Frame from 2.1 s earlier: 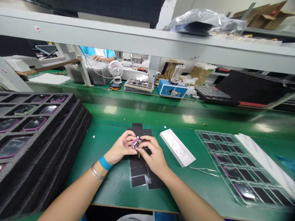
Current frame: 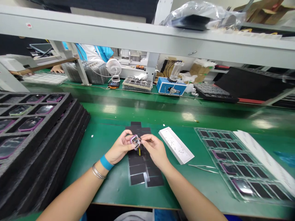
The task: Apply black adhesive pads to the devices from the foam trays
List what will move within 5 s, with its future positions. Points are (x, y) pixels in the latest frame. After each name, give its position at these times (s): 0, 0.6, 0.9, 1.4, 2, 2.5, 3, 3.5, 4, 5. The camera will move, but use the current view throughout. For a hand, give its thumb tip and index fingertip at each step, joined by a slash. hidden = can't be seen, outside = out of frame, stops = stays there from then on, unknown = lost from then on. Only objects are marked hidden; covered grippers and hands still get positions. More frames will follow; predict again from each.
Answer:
purple smartwatch body with battery: (136, 141) (132, 139) (137, 147) (135, 150) (128, 141) (128, 141) (128, 142) (131, 147) stops
left hand: (137, 146)/(132, 135) (133, 143)/(129, 134) (136, 150)/(138, 141) (140, 147)/(141, 145) (130, 136)/(130, 135) (130, 137)/(129, 136) (130, 137)/(131, 135) (138, 142)/(137, 140) (137, 142)/(137, 140) (138, 147)/(138, 142)
right hand: (142, 141)/(142, 141) (138, 151)/(138, 144) (143, 144)/(142, 137) (139, 143)/(136, 136) (136, 146)/(133, 147) (135, 146)/(134, 147) (137, 145)/(136, 147) (136, 147)/(138, 145) (135, 147)/(137, 146) (137, 141)/(136, 142)

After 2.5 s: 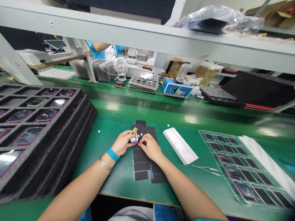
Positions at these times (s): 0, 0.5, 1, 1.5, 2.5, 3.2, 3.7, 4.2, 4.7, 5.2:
purple smartwatch body with battery: (134, 138) (134, 139) (137, 144) (137, 145) (139, 144) (140, 139) (141, 141) (141, 141) (139, 139) (131, 132)
left hand: (136, 135)/(136, 133) (137, 134)/(137, 133) (144, 139)/(142, 138) (144, 139)/(142, 138) (144, 144)/(144, 139) (143, 139)/(143, 133) (145, 142)/(145, 136) (146, 143)/(147, 139) (141, 135)/(142, 132) (137, 135)/(134, 125)
right hand: (140, 143)/(139, 144) (143, 143)/(142, 144) (142, 144)/(144, 142) (142, 144)/(143, 143) (143, 139)/(142, 139) (142, 142)/(141, 138) (141, 144)/(141, 134) (139, 146)/(139, 133) (141, 144)/(142, 130) (145, 141)/(143, 135)

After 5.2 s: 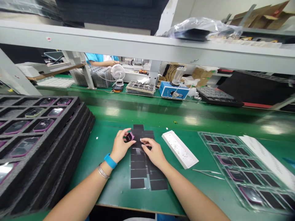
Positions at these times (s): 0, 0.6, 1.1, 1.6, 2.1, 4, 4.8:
purple smartwatch body with battery: (129, 137) (126, 137) (129, 137) outside outside outside hidden
narrow sheet of black adhesive pads: (137, 160) (137, 160) (137, 160) (137, 160) (137, 160) (137, 160) (129, 158)
wide sheet of black adhesive pads: (151, 163) (151, 163) (151, 163) (151, 163) (151, 163) (151, 163) (147, 155)
left hand: (135, 140)/(132, 130) (131, 139)/(126, 128) (132, 139)/(128, 128) (6, 176)/outside outside (138, 139)/(133, 128) (136, 140)/(134, 130)
right hand: (144, 145)/(141, 140) (144, 145)/(140, 141) (142, 145)/(141, 142) (141, 146)/(141, 142) (141, 146)/(141, 143) (150, 151)/(149, 140) (147, 149)/(149, 137)

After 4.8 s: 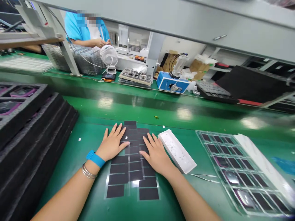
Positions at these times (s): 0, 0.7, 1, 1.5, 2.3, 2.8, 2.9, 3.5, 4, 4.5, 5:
narrow sheet of black adhesive pads: (120, 163) (115, 164) (116, 163) (115, 162) (115, 162) (115, 162) (115, 162) (115, 162) (121, 161) (115, 159) (118, 156)
white rectangular screw tray: (177, 151) (177, 151) (177, 151) (196, 151) stops
left hand: (128, 141)/(126, 128) (130, 148)/(132, 132) (134, 154)/(135, 136) unknown
right hand: (141, 150)/(144, 137) (140, 153)/(143, 138) (142, 151)/(144, 137) (176, 135)/(178, 125) (168, 121)/(167, 119) (169, 128)/(170, 127) (169, 125)/(170, 125) (169, 119)/(170, 120) (142, 159)/(142, 141) (143, 155)/(142, 141) (143, 156)/(142, 141)

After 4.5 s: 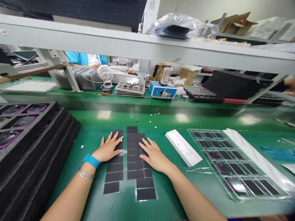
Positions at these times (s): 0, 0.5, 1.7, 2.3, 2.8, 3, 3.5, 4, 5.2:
small white paper scrap: (122, 140) (122, 140) (123, 140) (123, 141) (118, 133) (111, 132) (102, 121) (109, 128) (108, 129)
left hand: (121, 149)/(123, 136) (122, 144)/(124, 137) (122, 139)/(123, 140) (122, 140)/(123, 141) (119, 133)/(117, 135) (115, 131)/(114, 130) (110, 129)/(108, 120) (112, 129)/(108, 123) (113, 129)/(111, 125)

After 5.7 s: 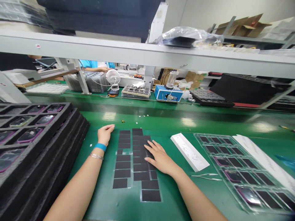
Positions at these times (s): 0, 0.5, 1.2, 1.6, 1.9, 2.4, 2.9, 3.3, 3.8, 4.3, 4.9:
left hand: (114, 126)/(114, 125) (108, 128)/(99, 123) (118, 132)/(105, 127) (112, 124)/(112, 121) (129, 142)/(127, 128) (133, 152)/(131, 138) (134, 152)/(131, 137) (131, 158)/(127, 137) unknown

